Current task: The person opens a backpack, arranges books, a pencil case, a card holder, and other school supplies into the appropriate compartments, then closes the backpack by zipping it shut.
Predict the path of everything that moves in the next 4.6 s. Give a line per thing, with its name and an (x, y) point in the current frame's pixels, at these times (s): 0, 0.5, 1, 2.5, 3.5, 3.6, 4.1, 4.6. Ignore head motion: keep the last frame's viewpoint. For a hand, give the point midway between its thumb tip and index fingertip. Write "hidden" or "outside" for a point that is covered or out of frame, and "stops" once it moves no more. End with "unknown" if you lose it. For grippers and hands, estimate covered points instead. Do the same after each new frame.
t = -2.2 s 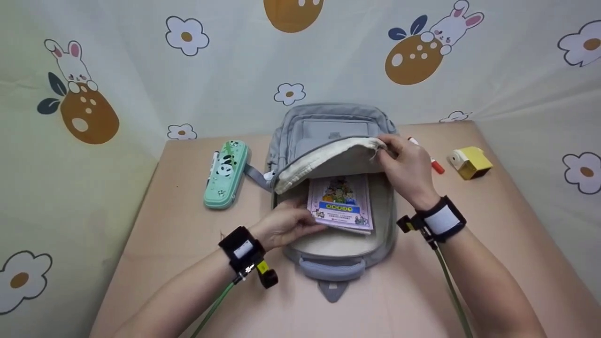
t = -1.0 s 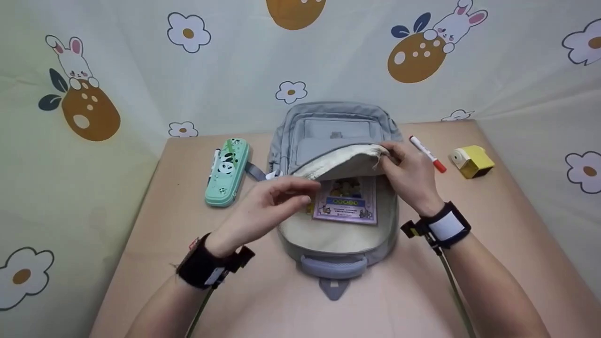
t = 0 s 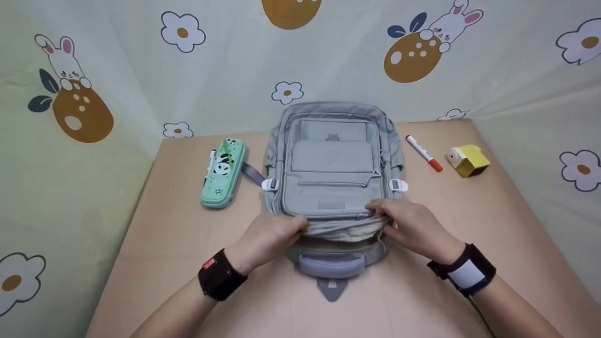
left hand: (298, 231) (297, 247) (301, 252) (265, 185) (261, 186) (260, 188) (256, 207) (262, 201)
right hand: (374, 219) (368, 236) (366, 244) (353, 215) (277, 183) stops

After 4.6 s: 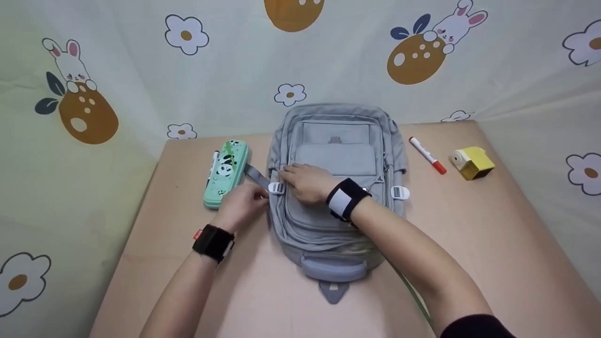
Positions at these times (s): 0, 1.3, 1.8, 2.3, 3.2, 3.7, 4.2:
left hand: (265, 202) (262, 225) (261, 227) (261, 227) (275, 251) stops
right hand: (281, 183) (283, 217) (300, 225) (321, 255) (323, 254) (354, 248) (364, 255)

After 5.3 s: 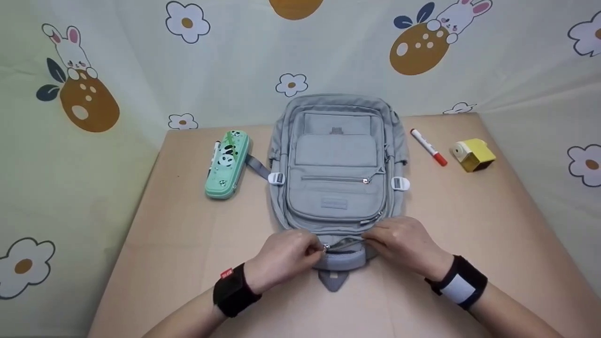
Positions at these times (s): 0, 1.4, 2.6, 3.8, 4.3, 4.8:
left hand: (316, 256) (297, 239) (322, 238) (351, 243) (351, 245) (360, 242)
right hand: (360, 242) (322, 248) (369, 241) (391, 233) (405, 222) (402, 222)

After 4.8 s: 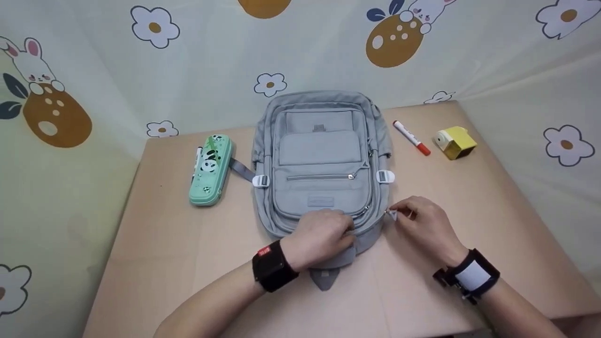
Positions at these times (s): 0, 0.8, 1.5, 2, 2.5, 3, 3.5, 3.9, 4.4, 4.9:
left hand: (348, 239) (360, 229) (364, 228) (372, 206) (367, 206) (365, 209) (368, 210) (373, 216) (361, 207) (357, 176)
right hand: (389, 215) (393, 207) (394, 187) (394, 187) (394, 171) (391, 167) (395, 170) (400, 154) (370, 152) (368, 154)

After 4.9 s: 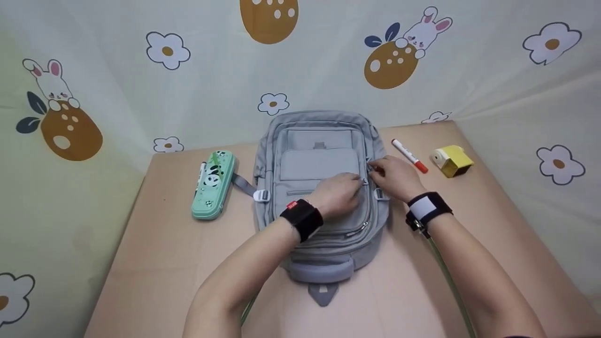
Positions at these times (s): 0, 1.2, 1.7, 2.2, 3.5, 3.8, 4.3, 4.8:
left hand: (356, 192) (365, 201) (366, 203) (365, 230) (363, 226) (346, 237) (327, 234) (325, 235)
right hand: (366, 171) (375, 178) (376, 192) (376, 190) (380, 219) (379, 213) (381, 210) (371, 233)

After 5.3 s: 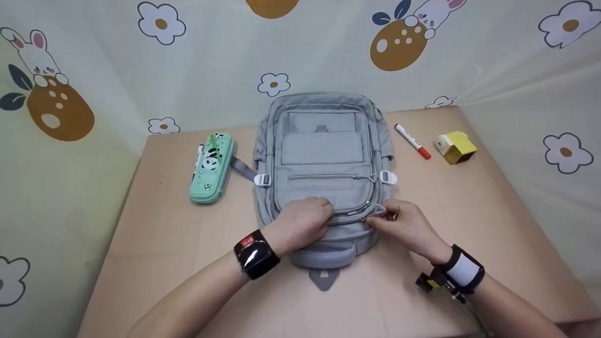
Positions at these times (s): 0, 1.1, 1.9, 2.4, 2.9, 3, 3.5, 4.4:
left hand: (322, 223) (305, 219) (280, 219) (276, 213) (282, 218) (288, 222) (297, 225) (271, 218)
right hand: (368, 225) (344, 232) (337, 229) (331, 232) (305, 229) (307, 228) (326, 219) (338, 223)

